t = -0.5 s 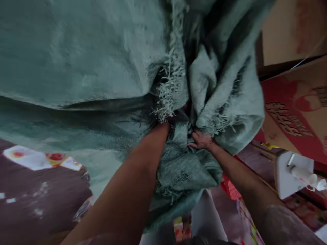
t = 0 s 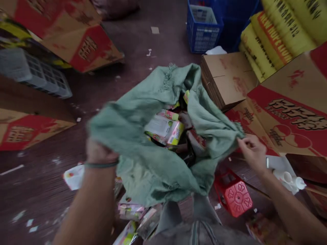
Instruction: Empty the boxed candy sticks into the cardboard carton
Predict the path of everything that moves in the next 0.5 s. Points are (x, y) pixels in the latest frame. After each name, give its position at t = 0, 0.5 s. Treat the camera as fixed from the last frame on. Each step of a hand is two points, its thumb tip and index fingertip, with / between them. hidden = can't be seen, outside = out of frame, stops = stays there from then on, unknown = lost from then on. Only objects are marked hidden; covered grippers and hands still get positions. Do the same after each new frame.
right hand: (238, 140)/(240, 145) (246, 148)/(245, 144)

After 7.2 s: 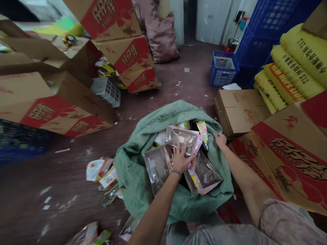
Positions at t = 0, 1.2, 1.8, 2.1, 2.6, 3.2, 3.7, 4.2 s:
green woven sack: (173, 163) (152, 180) stops
bunch of empty pink candy boxes: (183, 161) (192, 146) (186, 158) (186, 158) hidden hidden hidden hidden
green candy box: (102, 238) (102, 238) (102, 238) (102, 238) outside outside outside outside
pink candy box: hidden (132, 192) (132, 192) (132, 192) (132, 192) (113, 208) (124, 205) (113, 210)
peach-orange candy box: (86, 235) (86, 235) (86, 235) (86, 235) (86, 235) (86, 235) (92, 240) (91, 234)
left hand: (193, 155)/(185, 143) (166, 190)/(162, 181) outside outside outside outside (89, 239)/(81, 244) (80, 244)/outside
right hand: (213, 131)/(215, 134) (195, 178)/(192, 165) outside/(117, 217) (102, 208)/(116, 191) (121, 204)/(131, 187) (115, 207)/(116, 200) (122, 221)/(122, 212) (86, 235)/(99, 224)

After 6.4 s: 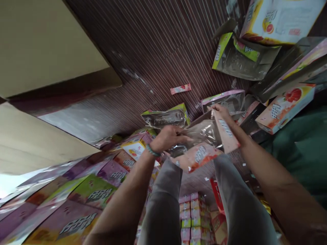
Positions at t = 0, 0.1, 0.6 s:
peach-orange candy box: (202, 142) (179, 133) (181, 127)
pink candy stick packet: (180, 88) (180, 88) (183, 78)
left hand: (191, 139)/(187, 142) (175, 130)/(171, 128) (170, 124)/(170, 112)
right hand: (205, 105)/(207, 110) (196, 95)/(195, 95) (191, 78)/(188, 79)

